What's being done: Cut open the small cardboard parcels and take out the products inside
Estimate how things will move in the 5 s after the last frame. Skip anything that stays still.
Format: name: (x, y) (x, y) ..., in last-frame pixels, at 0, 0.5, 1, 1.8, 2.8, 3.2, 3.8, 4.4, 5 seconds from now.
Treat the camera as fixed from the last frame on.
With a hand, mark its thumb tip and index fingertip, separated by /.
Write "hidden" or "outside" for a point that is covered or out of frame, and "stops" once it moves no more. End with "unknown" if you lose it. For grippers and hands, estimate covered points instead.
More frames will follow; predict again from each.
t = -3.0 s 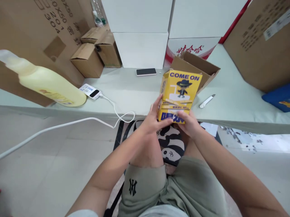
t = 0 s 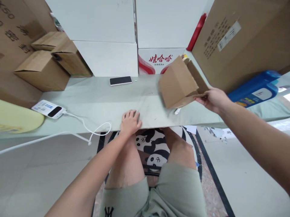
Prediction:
open brown cardboard box: (181, 83) (198, 74) (192, 60) stops
plain taped cardboard parcel: (43, 71) (43, 71) (43, 71) (43, 71) (48, 74) (51, 75) (77, 88) (102, 98) (140, 105)
left hand: (139, 120)/(139, 114) (137, 120)/(137, 114) (137, 121)/(137, 115) (133, 119)/(136, 114) (54, 73)/(35, 68) (63, 72)/(35, 69) (83, 93)/(64, 83) (102, 110)/(89, 97) (130, 124)/(128, 105)
right hand: (200, 98)/(197, 89) (212, 77)/(207, 72) (199, 59)/(204, 52) (139, 118)/(137, 114) (139, 118)/(138, 114) (139, 118)/(138, 114) (140, 119)/(139, 115) (140, 119)/(139, 116) (150, 113)/(150, 111)

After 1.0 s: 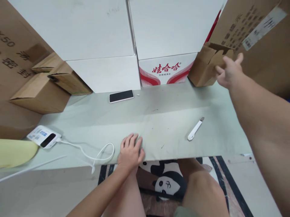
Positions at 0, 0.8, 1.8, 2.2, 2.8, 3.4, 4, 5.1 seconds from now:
plain taped cardboard parcel: (42, 94) (42, 94) (47, 97) (48, 99) (74, 112) (98, 124) (143, 131) (152, 124)
left hand: (140, 148)/(142, 138) (136, 146)/(140, 139) (50, 97)/(32, 94) (57, 97)/(30, 97) (76, 121)/(56, 110) (95, 146)/(81, 128) (129, 165)/(127, 136) (143, 149)/(136, 134)
right hand: (220, 63)/(227, 53) (143, 145)/(141, 138) (143, 145)/(143, 138) (143, 145)/(143, 138) (145, 145)/(144, 139) (145, 145)/(144, 140) (156, 138)/(156, 134) (192, 129)/(193, 128)

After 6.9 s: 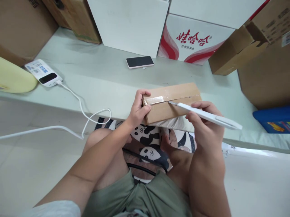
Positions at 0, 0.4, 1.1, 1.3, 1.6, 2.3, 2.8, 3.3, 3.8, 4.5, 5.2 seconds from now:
plain taped cardboard parcel: (172, 104) (172, 103) (174, 104) (175, 105) (175, 105) (175, 105) (175, 105) (174, 104) (173, 102) (174, 114) (179, 109)
white utility knife: (206, 116) (215, 106) (235, 107) (238, 108) (229, 106) (232, 105) (234, 109) (202, 107) (199, 105) (195, 101) (195, 101)
left hand: (149, 107)/(149, 95) (149, 108)/(149, 96) (151, 108)/(151, 97) (151, 108)/(151, 97) (150, 108)/(151, 97) (150, 107)/(150, 96) (150, 107)/(151, 96) (150, 103)/(146, 88) (142, 94)/(142, 94) (135, 95)/(151, 107) (131, 92)/(136, 94)
right hand: (187, 112)/(189, 108) (198, 102)/(201, 103) (218, 102)/(223, 105) (220, 104)/(223, 106) (212, 102)/(214, 105) (208, 102)/(216, 104) (218, 104)/(225, 107) (197, 113)/(199, 103) (204, 108)/(202, 108) (207, 122)/(186, 115) (205, 126)/(190, 122)

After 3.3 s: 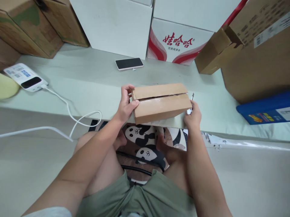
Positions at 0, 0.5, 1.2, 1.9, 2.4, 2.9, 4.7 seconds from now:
plain taped cardboard parcel: (161, 102) (160, 101) (161, 112) (155, 107) (150, 108) (154, 108) (155, 73)
white utility knife: (191, 105) (187, 102) (183, 99) stops
left hand: (139, 103)/(134, 89) (130, 94)/(131, 95) (122, 95)/(140, 107) (117, 93)/(124, 95) (155, 110)/(140, 110) (164, 93)/(155, 99) unknown
right hand: (186, 111)/(188, 102) (190, 105)/(188, 105) (191, 117)/(174, 112) (190, 121)/(178, 119) (182, 126)/(173, 124) (173, 128)/(169, 121) (165, 105)/(170, 93)

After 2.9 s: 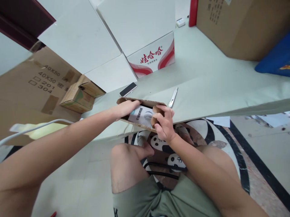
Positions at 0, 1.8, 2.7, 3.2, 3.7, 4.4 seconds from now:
plain taped cardboard parcel: (141, 115) (137, 89) stops
white and teal product box: (142, 115) hidden (118, 94) (159, 93) (168, 68) (174, 51)
right hand: (154, 124)/(151, 120) (151, 108)/(152, 97) (121, 111)/(129, 97) (167, 110)/(167, 96) unknown

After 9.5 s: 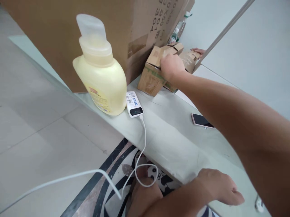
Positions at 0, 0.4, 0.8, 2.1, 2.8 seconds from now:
white utility knife: (259, 204) (259, 204) (259, 204) (259, 204) (264, 191)
cardboard parcel with green print: (154, 72) (171, 103) (246, 170) outside outside
right hand: (162, 67)/(159, 69) (207, 111)/(204, 109) outside outside (268, 202)/(266, 196)

